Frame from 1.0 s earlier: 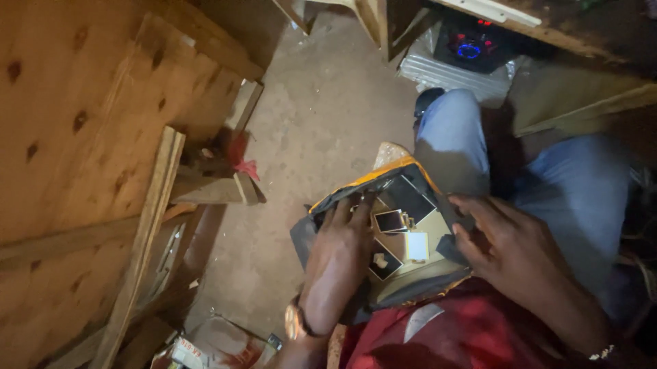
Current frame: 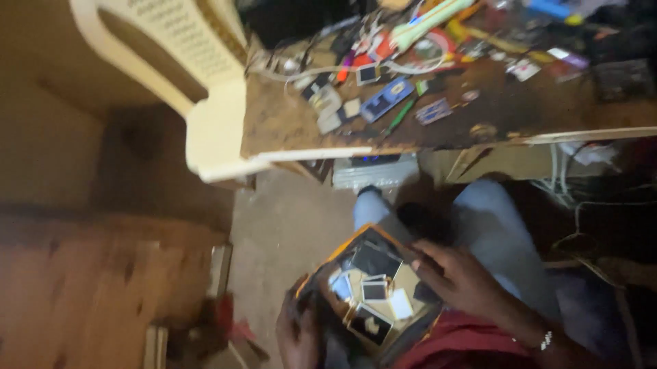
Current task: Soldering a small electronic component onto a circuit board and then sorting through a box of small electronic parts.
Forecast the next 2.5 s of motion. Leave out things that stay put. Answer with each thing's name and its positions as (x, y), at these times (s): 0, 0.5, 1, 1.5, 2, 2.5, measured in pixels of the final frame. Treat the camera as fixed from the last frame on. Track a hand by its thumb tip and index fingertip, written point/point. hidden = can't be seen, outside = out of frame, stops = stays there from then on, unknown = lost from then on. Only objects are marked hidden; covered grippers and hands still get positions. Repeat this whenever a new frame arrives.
black and orange case of small phone screens: (366, 295) (368, 288) (356, 251) (321, 154) (204, 111) outside
left hand: (311, 308)/(306, 280) (311, 304)/(308, 276) (297, 263)/(304, 247) (255, 146)/(237, 148) (62, 192)/(64, 190) outside
right hand: (414, 265)/(404, 251) (409, 266)/(402, 250) (406, 259)/(377, 208) (394, 145)/(382, 112) (273, 65)/(265, 51) (79, 73)/(54, 42)

